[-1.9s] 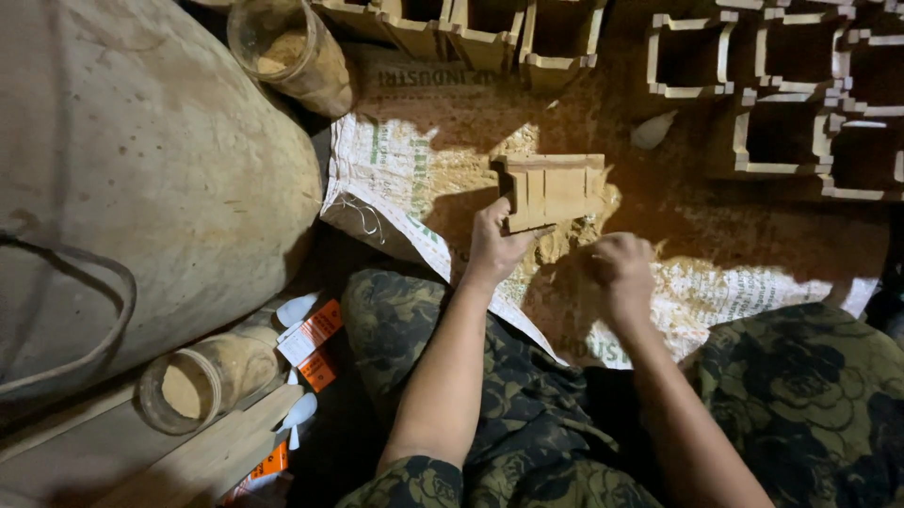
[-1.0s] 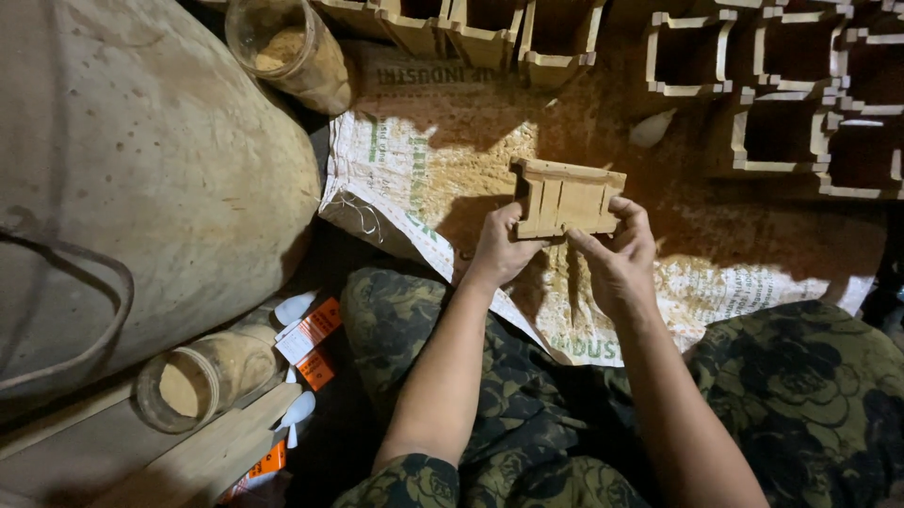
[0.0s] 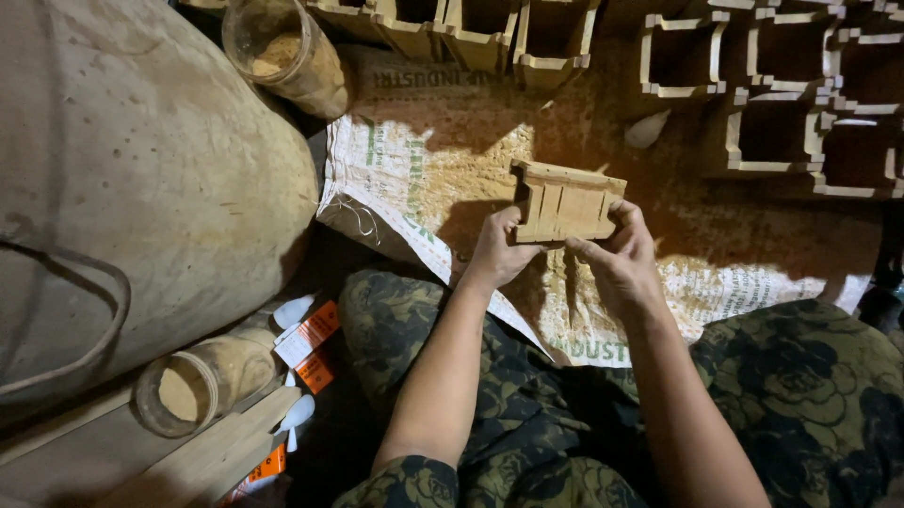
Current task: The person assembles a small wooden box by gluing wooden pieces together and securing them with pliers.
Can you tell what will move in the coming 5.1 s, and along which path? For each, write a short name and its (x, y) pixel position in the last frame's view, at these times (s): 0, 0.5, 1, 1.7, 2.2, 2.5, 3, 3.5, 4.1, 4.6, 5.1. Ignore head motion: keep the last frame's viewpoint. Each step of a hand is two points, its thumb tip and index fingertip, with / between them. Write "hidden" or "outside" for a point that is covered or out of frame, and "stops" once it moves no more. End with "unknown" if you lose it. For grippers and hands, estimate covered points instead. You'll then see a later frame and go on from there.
small wooden box: (568, 203) (569, 206) (567, 204) (545, 187) (544, 188) (539, 180) (537, 188) (542, 187) (547, 189) stops
small white glue bottle: (646, 131) (646, 131) (646, 131) (646, 131) (657, 138) (651, 196) (540, 260) (532, 263) stops
left hand: (556, 241)/(545, 232) (554, 241)/(547, 238) (550, 242)/(545, 233) (553, 215)/(539, 216) (552, 219)/(536, 218) (545, 214)/(534, 205) (529, 230)/(528, 210) (524, 241)/(527, 217) (524, 239)/(533, 215) (519, 243)/(533, 212) (514, 249)/(528, 216)
right hand: (562, 241)/(605, 207) (561, 237)/(606, 213) (554, 243)/(593, 201) (629, 192)/(659, 168) (639, 159)/(652, 144) (638, 209)/(655, 193) (548, 265)/(557, 245) (548, 269)/(553, 254) (550, 267)/(550, 257) (556, 273)/(556, 261) (545, 274)/(544, 261)

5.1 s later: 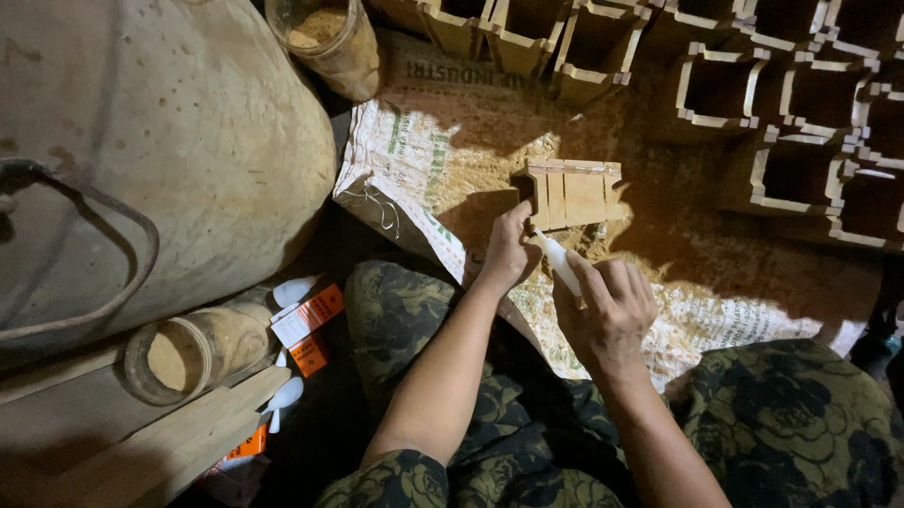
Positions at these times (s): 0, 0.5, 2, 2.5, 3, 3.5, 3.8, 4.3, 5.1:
small white glue bottle: (561, 262) (566, 263) (666, 267) (774, 270) outside outside outside outside (862, 230)
left hand: (525, 250)/(544, 219) (528, 251)/(547, 219) (564, 240)/(560, 225) (562, 232)/(554, 213) (577, 235)/(567, 212) (570, 236)/(560, 216) (574, 237)/(563, 215) (556, 233)/(528, 215) (518, 200)/(532, 191)
right hand: (567, 274)/(569, 260) (566, 276)/(572, 261) (599, 269)/(604, 262) (602, 266)/(617, 259) (625, 267)/(632, 256) (635, 266)/(644, 256) (637, 265)/(648, 256) (688, 256)/(710, 243) (665, 213)/(684, 233)

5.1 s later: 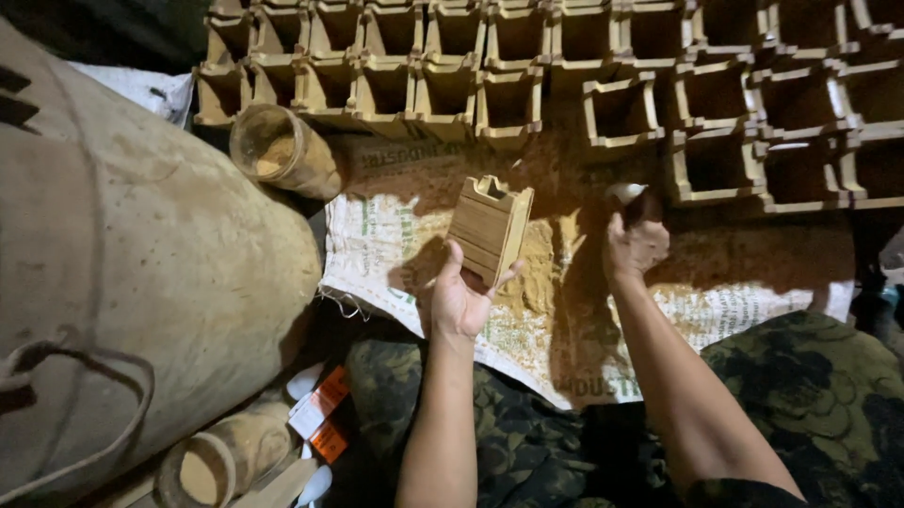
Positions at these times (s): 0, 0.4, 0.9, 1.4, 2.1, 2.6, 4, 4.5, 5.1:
small wooden box: (489, 230) (499, 233) (528, 244) (504, 250) (485, 234) (490, 238) (507, 261) stops
small white glue bottle: (629, 195) (592, 159) stops
left hand: (451, 235)/(469, 224) (459, 234)/(480, 226) (484, 237)/(513, 240) (504, 272)/(485, 269) (485, 265)/(496, 235) (524, 268)/(481, 209) (501, 239)/(503, 229) stops
right hand: (615, 211)/(639, 224) (629, 174)/(635, 217) (561, 229)/(551, 225) (561, 265)/(557, 247) (578, 272)/(580, 260) (570, 273)/(566, 274) (545, 244)/(548, 244) (522, 243)/(532, 235) (519, 245)/(533, 221)

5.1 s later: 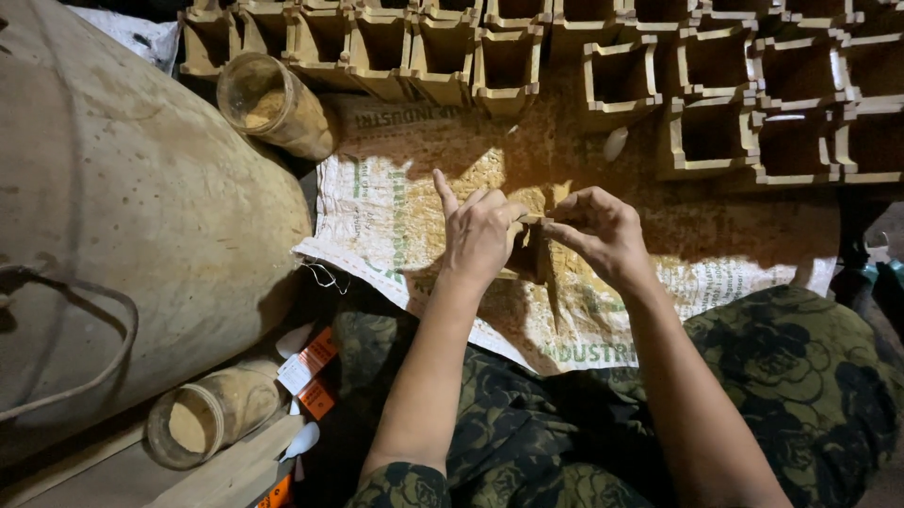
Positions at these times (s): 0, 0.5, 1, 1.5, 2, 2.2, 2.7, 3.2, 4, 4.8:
small wooden box: (521, 248) (525, 247) (524, 247) (540, 235) (550, 247) (560, 248) (566, 257) (557, 255) (558, 250) (542, 236)
left hand: (519, 227)/(523, 217) (521, 227)/(525, 215) (529, 229)/(529, 210) (528, 285)/(502, 187) (545, 292)/(530, 207) (547, 297)/(539, 212) (545, 296)/(550, 221) (545, 284)/(552, 221) (539, 285)/(544, 222) (549, 282)/(524, 194)
right hand: (542, 230)/(557, 206) (556, 215)/(566, 201) (543, 223)/(555, 195) (579, 210)/(592, 192) (615, 258)/(615, 245) (611, 262)/(603, 260) (608, 228)/(611, 237) (558, 237)/(563, 240) (576, 257)/(552, 230) (608, 267)/(602, 260)

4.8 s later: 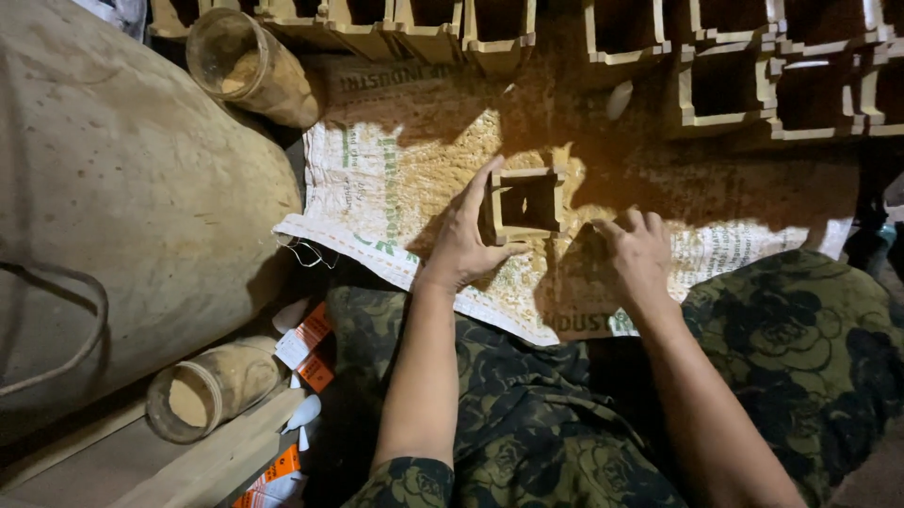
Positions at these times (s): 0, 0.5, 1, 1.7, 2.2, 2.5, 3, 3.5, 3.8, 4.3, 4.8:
small wooden box: (525, 205) (526, 202) (530, 202) (534, 204) (524, 199) (530, 202) (539, 204) stops
left hand: (533, 254)/(505, 159) (531, 256)/(502, 160) (533, 254)/(503, 161) (529, 254)/(510, 163) (530, 247)/(492, 157) (530, 253)/(506, 163) (537, 256)/(510, 166) (532, 249)/(518, 173) stops
right hand: (600, 236)/(595, 229) (598, 238)/(594, 236) (568, 231)/(570, 233) (565, 230)/(578, 211) (625, 223)/(623, 214) (625, 239)/(604, 240) (604, 233)/(605, 235) (545, 242)/(545, 243) (539, 235)/(534, 243) (549, 256)/(529, 251) (555, 250)/(529, 239)

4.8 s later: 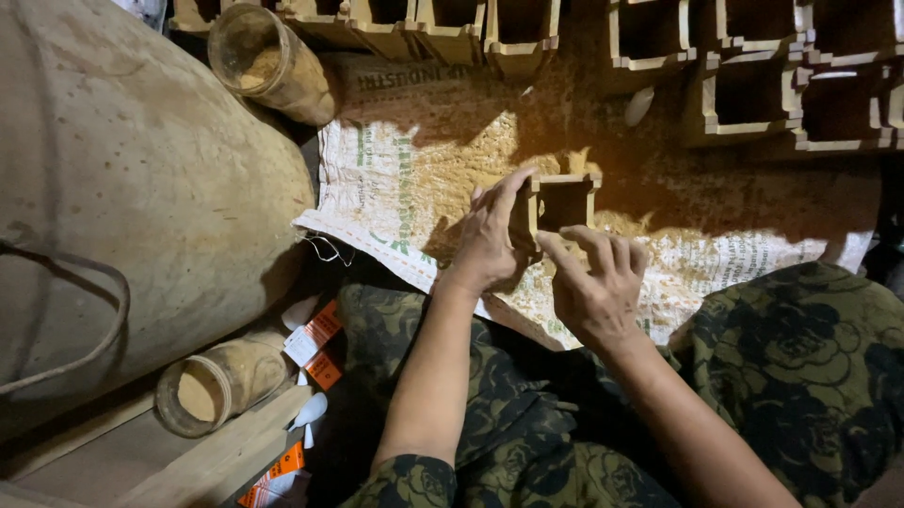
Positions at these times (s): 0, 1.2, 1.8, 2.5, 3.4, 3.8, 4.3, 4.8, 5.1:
left hand: (536, 246)/(535, 168) (550, 259)/(534, 171) (528, 253)/(537, 173) (530, 250)/(534, 173) (544, 258)/(531, 172) (545, 256)/(534, 173) (541, 253)/(531, 171) stops
right hand: (570, 253)/(544, 241) (625, 248)/(615, 248) (552, 245)/(562, 248) (562, 247)/(538, 241) (631, 241)/(610, 239) (622, 244)/(621, 240) (560, 247)/(564, 246) (532, 245)/(546, 242) (533, 241)/(547, 234)

